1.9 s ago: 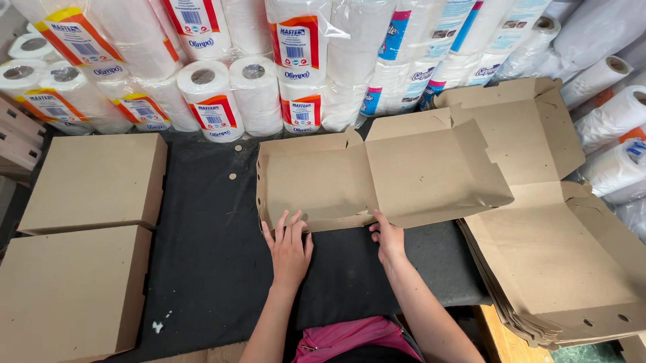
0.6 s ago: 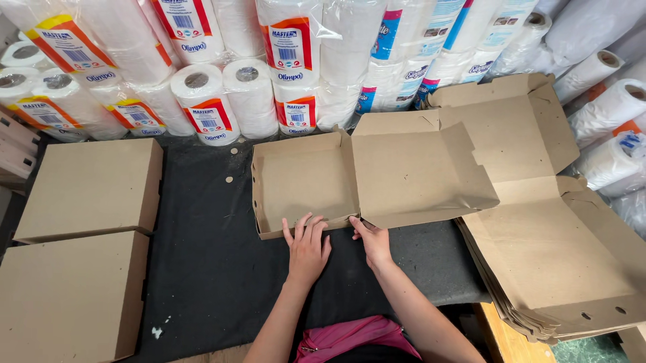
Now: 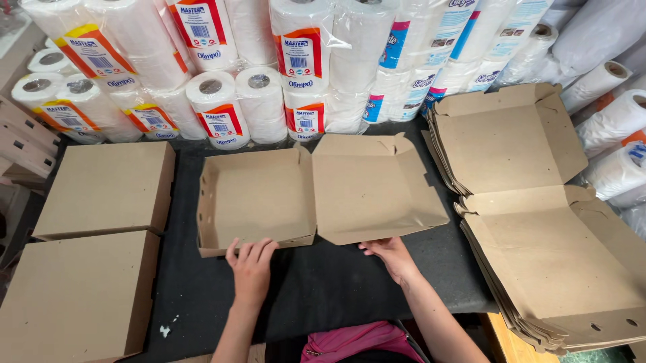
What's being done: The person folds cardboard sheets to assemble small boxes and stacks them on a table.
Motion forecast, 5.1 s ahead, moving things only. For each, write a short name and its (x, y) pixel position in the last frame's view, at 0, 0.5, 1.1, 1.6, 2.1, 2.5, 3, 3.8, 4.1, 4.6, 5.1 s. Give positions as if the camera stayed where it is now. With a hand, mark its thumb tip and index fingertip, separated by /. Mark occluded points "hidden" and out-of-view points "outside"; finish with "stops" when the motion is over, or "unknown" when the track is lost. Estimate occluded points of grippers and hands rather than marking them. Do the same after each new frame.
brown cardboard box: (316, 195) (290, 201) (291, 200) (293, 200) (306, 202) (325, 192) (319, 143) (299, 181) (300, 189) stops
left hand: (272, 248)/(277, 247) (322, 247)/(315, 227) (320, 231)/(315, 228) (322, 235)/(318, 231) (330, 174)/(329, 169) (343, 115)/(347, 118) (168, 90)/(248, 77) (216, 265)/(240, 231) (254, 256)/(236, 252) (303, 230)/(301, 230) (307, 228)/(305, 229)
right hand: (366, 245)/(364, 242) (405, 236)/(414, 214) (406, 226)/(407, 224) (399, 225)/(404, 220) (417, 216)/(417, 196) (455, 204)/(466, 174) (362, 243)/(357, 229) (365, 224)/(361, 223) (370, 225)/(367, 225) (357, 221)/(357, 220) (346, 219)/(349, 222)

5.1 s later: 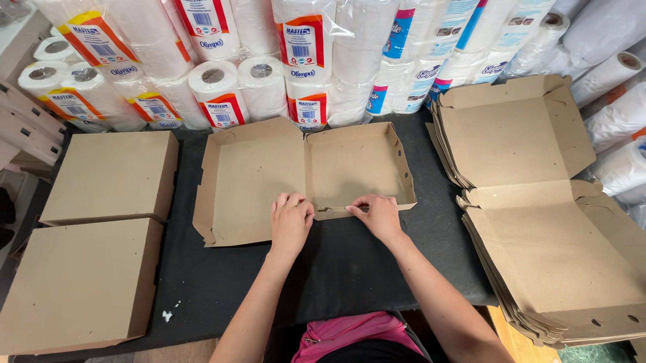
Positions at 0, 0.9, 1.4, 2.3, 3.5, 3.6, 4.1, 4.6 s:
brown cardboard box: (305, 179) (351, 182) (369, 179) (369, 176) (336, 180) (340, 171) (350, 193) (342, 196)
left hand: (310, 217)/(308, 217) (342, 240)/(341, 218) (258, 236)/(265, 225) (265, 228)/(262, 230) (264, 145)/(231, 129) (285, 138)/(261, 105) (292, 225)/(297, 189) (291, 230)/(290, 212)
right hand: (349, 208)/(352, 211) (390, 213)/(396, 213) (353, 242)/(351, 227) (351, 213)/(352, 213) (417, 200)/(421, 188) (424, 206)/(438, 191) (418, 220)/(403, 209) (387, 233)/(390, 220)

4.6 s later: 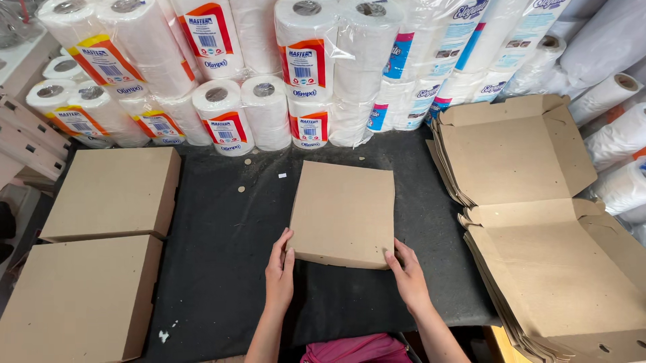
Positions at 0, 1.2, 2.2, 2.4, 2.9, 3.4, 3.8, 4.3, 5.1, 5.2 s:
brown cardboard box: (343, 214) (143, 211) (135, 183) stops
brown cardboard box blank: (530, 213) (530, 213) (530, 213) (530, 213) (530, 213) (530, 213) (562, 225) (571, 231) (541, 218) (544, 219)
left hand: (291, 250)/(291, 232) (167, 338)/(114, 347) (168, 335)/(120, 338) (187, 313)/(141, 315) (449, 261)/(455, 234) (522, 338)/(537, 325) (524, 338)/(542, 331) (541, 313)/(551, 315) (540, 313)/(564, 307) (531, 310)/(550, 302)
right hand: (389, 253)/(392, 240) (190, 229)/(192, 221) (162, 200)/(167, 191) (248, 239)/(239, 230) (594, 331)/(598, 314) outside outside outside outside outside

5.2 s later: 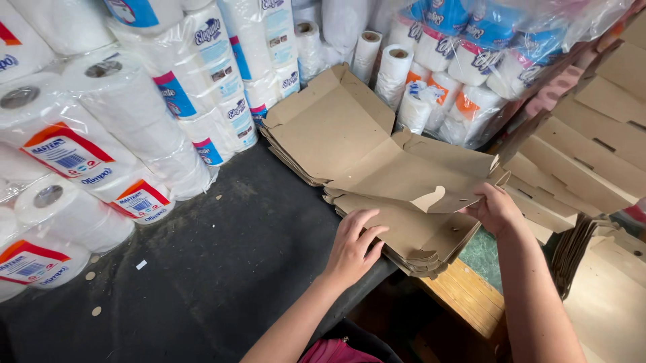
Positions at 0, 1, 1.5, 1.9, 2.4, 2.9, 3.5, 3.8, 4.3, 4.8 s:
brown cardboard box blank: (373, 161) (403, 130) (405, 148) (381, 164) (235, 178) (190, 223) (179, 223) (179, 222) (184, 221) (186, 219)
left hand: (384, 242)/(389, 228) (386, 248)/(381, 226) (307, 146)/(313, 138) (304, 143)/(306, 135) (88, 203)/(126, 163) (57, 248)/(89, 221) (261, 337)/(228, 313) (276, 328)/(234, 307) (266, 314)/(246, 311) (251, 292)/(232, 293)
right hand: (475, 189)/(475, 187) (506, 203)/(494, 180) (515, 231)/(514, 227) (483, 256)/(475, 250) (308, 282)/(314, 288) (243, 314)/(246, 318) (241, 323)/(233, 321) (300, 262)/(290, 254) (297, 243)/(293, 244) (299, 240)/(297, 241)

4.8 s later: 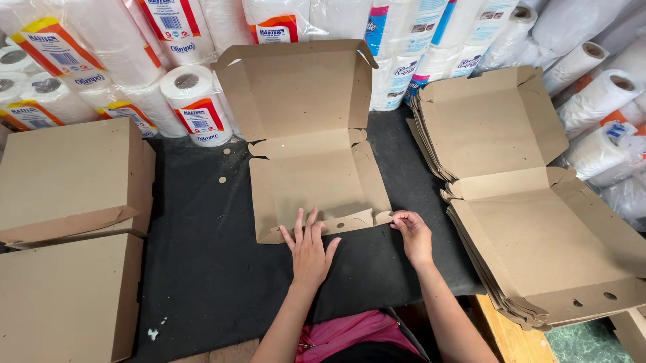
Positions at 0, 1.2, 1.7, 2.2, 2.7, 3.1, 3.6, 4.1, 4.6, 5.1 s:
brown cardboard box blank: (306, 147) (303, 145) (303, 144) (299, 142) (302, 142) (304, 141) (307, 156) (323, 160) (359, 171) (356, 170)
left hand: (341, 238)/(324, 229) (340, 238)/(326, 231) (336, 237)/(326, 230) (264, 243)/(259, 239) (280, 236)/(276, 238) (291, 237)/(287, 233) (289, 256)/(288, 253) (311, 265)/(303, 258) (297, 231)/(296, 225) (296, 233)/(296, 225)
right hand: (397, 218)/(394, 218) (371, 219)/(370, 220) (364, 220)/(363, 217) (300, 237)/(301, 229) (302, 229)/(304, 229) (305, 228)/(305, 225) (365, 166)/(393, 144) (396, 160)/(394, 162) (415, 206)/(418, 200) (359, 212)/(363, 208)

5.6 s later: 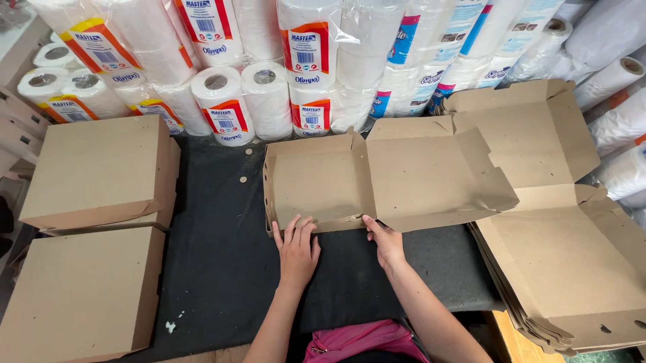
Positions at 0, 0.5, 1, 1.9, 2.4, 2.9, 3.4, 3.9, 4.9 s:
brown cardboard box blank: (371, 177) (366, 175) (336, 196) (300, 198) (300, 198) (299, 200) (299, 197) (300, 198) (321, 200)
left hand: (314, 238)/(316, 229) (315, 237)/(317, 230) (264, 244)/(269, 242) (333, 235)/(334, 226) (333, 229)/(335, 227) (334, 230)/(336, 229) (336, 231)/(338, 230) (334, 232)/(336, 231) (355, 134)/(347, 146)
right hand: (364, 220)/(371, 218) (355, 217)/(363, 215) (404, 225)/(400, 220) (430, 228)/(430, 226) (416, 223)/(417, 221) (407, 224)/(408, 225) (406, 230)/(407, 232) (408, 224)/(415, 218) (429, 226)/(434, 204)

